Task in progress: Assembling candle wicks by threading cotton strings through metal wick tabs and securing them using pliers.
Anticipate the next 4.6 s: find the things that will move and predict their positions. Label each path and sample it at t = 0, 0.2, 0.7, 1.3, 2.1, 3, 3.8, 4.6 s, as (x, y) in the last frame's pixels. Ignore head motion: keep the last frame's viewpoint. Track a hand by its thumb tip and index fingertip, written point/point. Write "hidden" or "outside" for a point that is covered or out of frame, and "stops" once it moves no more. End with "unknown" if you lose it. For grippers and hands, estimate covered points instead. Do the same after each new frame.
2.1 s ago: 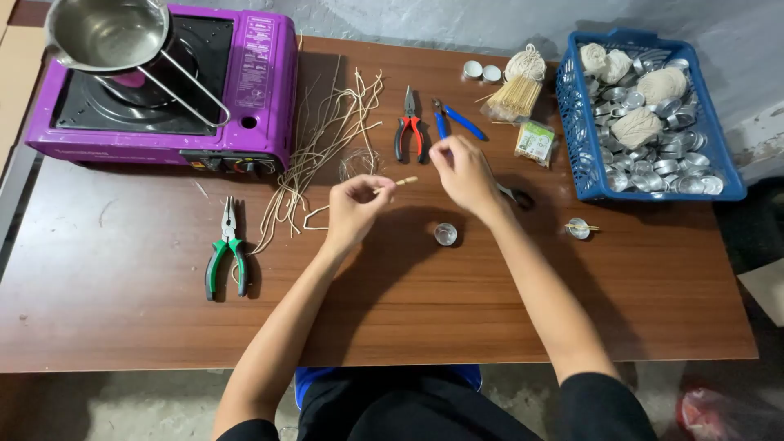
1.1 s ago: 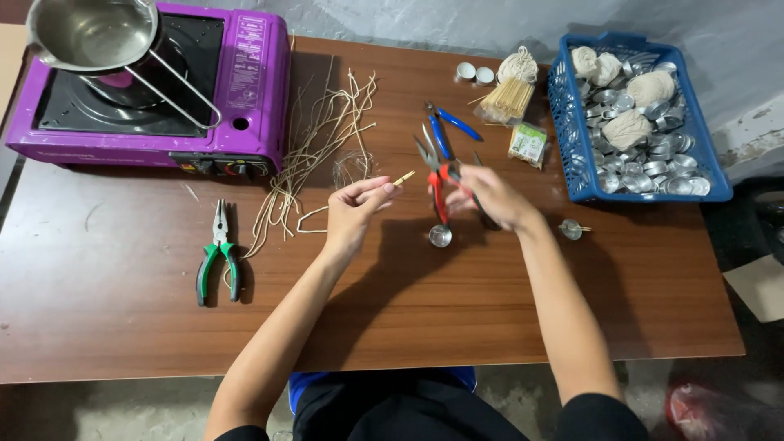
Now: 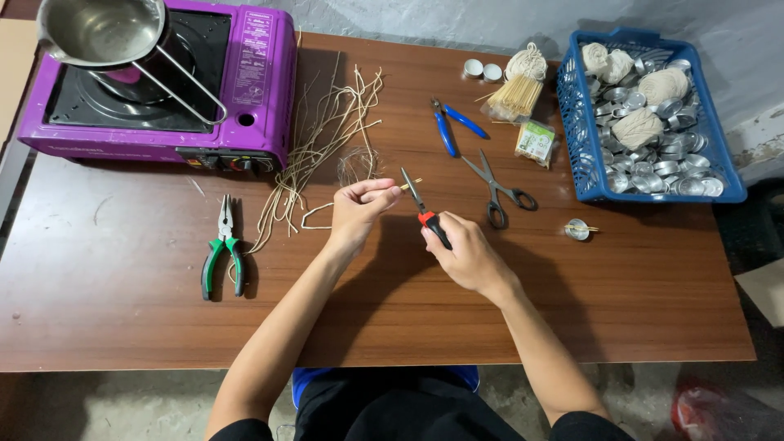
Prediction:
left hand: (399, 191)/(392, 180) (405, 189)/(400, 177) (401, 189)/(400, 186) (406, 191)/(403, 188) (409, 192)/(406, 190) (410, 193)/(409, 190) (409, 191)/(404, 181) (406, 189)/(397, 179)

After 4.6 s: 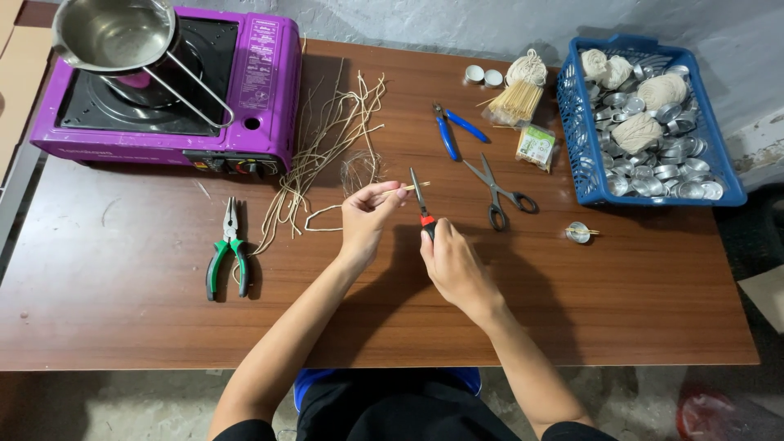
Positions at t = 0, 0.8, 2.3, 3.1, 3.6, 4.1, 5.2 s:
left hand: (408, 192)/(399, 181) (408, 191)/(407, 189) (408, 190)/(406, 190) (412, 192)/(408, 191) (412, 192)/(409, 190) (410, 194)/(409, 197) (404, 186)/(402, 192)

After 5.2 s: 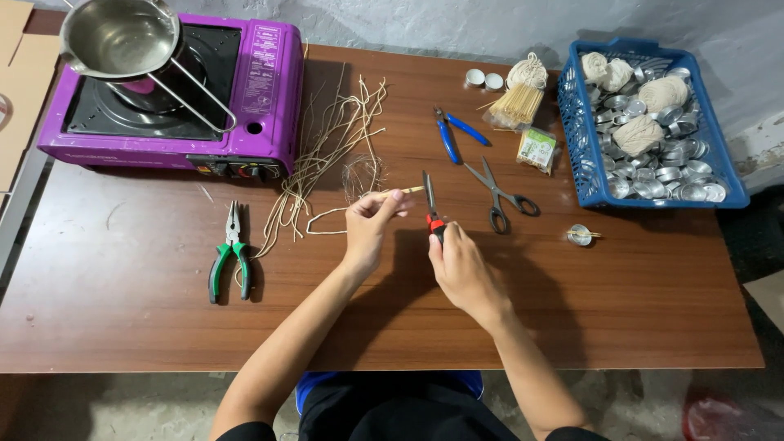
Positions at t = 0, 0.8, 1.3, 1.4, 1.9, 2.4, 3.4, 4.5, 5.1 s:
red and black pliers: (435, 220) (422, 140) stops
wooden toothpick wick holder: (409, 190) (391, 192) (408, 193) (411, 199) (411, 212) stops
black-handled scissors: (497, 192) (497, 192) (497, 192) (497, 192) (502, 188) (494, 197) (496, 202) (420, 242) (416, 245)
long cotton string: (311, 220) (311, 220) (311, 220) (311, 220) (311, 220) (340, 209) (370, 199) (376, 204) (377, 207)
left hand: (404, 190)/(403, 195) (393, 190)/(401, 183) (407, 203)/(404, 195) (409, 209)/(405, 203) (406, 217)/(400, 213) (339, 239)/(338, 225) (369, 201)/(372, 186) (390, 215)/(372, 215) (397, 220)/(379, 216)
right hand: (432, 237)/(439, 237) (414, 150)/(436, 138) (433, 149)/(448, 145) (457, 157)/(468, 155) (505, 211)/(512, 191) (498, 220)/(514, 203) (495, 227)/(509, 209) (410, 257)/(405, 261) (402, 261)/(405, 265)

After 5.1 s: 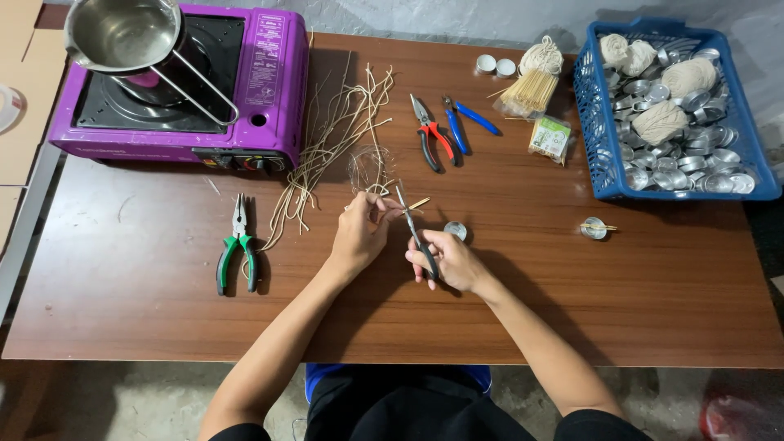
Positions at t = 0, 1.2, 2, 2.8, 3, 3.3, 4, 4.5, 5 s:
wooden toothpick wick holder: (415, 205) (415, 205) (415, 205) (414, 206) (419, 205) (440, 195) (444, 205) (441, 207) (436, 207)
black-handled scissors: (418, 240) (482, 195) (509, 179) (516, 186) stops
long cotton string: (381, 200) (373, 191) (336, 215) stops
short cotton wick piece: hidden (414, 228) (414, 228) (441, 211) (451, 203) (455, 196) (452, 200) (450, 202) (440, 205)
left hand: (401, 212)/(383, 209) (370, 207)/(369, 204) (396, 225)/(384, 216) (403, 216)/(396, 205) (407, 214)/(398, 208) (427, 207)/(426, 201) stops
right hand: (406, 255)/(409, 259) (466, 212)/(475, 194) (502, 202)/(503, 188) (447, 216)/(446, 209) (456, 207)/(451, 197) (463, 192)/(459, 186) (457, 197)/(455, 191) (449, 201)/(450, 194) (441, 208)/(438, 202)

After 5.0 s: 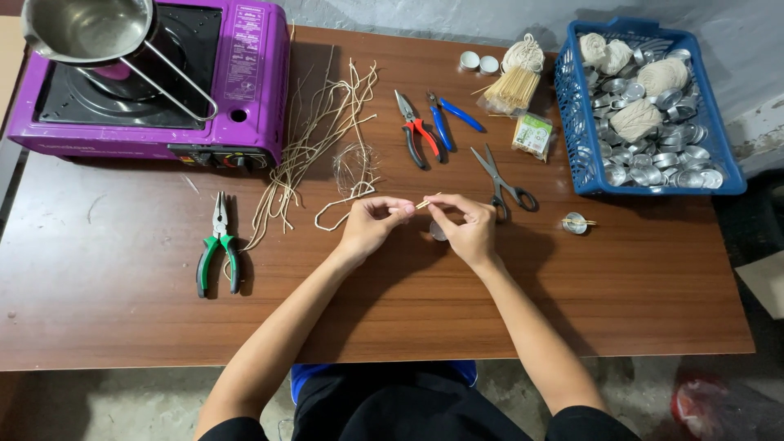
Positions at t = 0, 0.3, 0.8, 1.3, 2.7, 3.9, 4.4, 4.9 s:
wooden toothpick wick holder: (423, 205) (424, 202) (421, 214) (419, 214) (420, 207) (447, 222) stops
short cotton wick piece: (426, 202) (421, 206) (421, 215) (422, 214) (425, 211) (445, 224) stops
left hand: (414, 210)/(412, 201) (414, 208)/(411, 200) (415, 219)/(414, 211) (413, 216)/(411, 208) (408, 208)/(398, 195) (430, 231)/(429, 221) (426, 230)/(425, 212) (427, 228)/(424, 211)
right hand: (428, 205)/(425, 199) (424, 208)/(420, 202) (426, 211)/(421, 209) (426, 209)/(424, 210) (429, 203)/(426, 206) (464, 218)/(460, 218) (459, 228)/(457, 226) (458, 228)/(456, 224)

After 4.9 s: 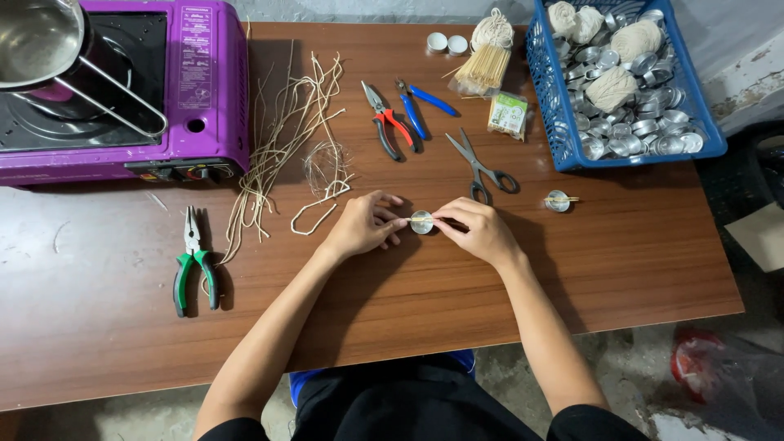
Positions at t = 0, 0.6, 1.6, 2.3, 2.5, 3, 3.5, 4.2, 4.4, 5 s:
wooden toothpick wick holder: (423, 220) (423, 221) (426, 221) (425, 216) (424, 222) (424, 222) (424, 222) (418, 221) (434, 219) (530, 200)
short cotton wick piece: (421, 220) (420, 221) (421, 221) (423, 217) (422, 222) (421, 222) (421, 222) (423, 221) (439, 219) (533, 200)
aluminum tealight cup: (421, 222) (421, 222) (421, 222) (421, 222) (421, 222) (421, 222) (421, 222) (421, 222) (437, 220) (529, 202)
left hand: (403, 224)/(399, 206) (405, 221)/(403, 209) (405, 219)/(402, 210) (405, 214)/(402, 216) (404, 216)/(401, 217) (403, 219)/(399, 218) (402, 218)/(401, 218) (391, 211)/(388, 214) stops
right hand: (435, 221)/(432, 217) (434, 223)/(433, 222) (435, 224)/(433, 217) (436, 220)/(435, 216) (435, 225)/(433, 223) (434, 223)/(433, 222) (434, 225)/(432, 219) (421, 236)/(421, 210) (437, 234)/(438, 210) (532, 221)/(534, 193)

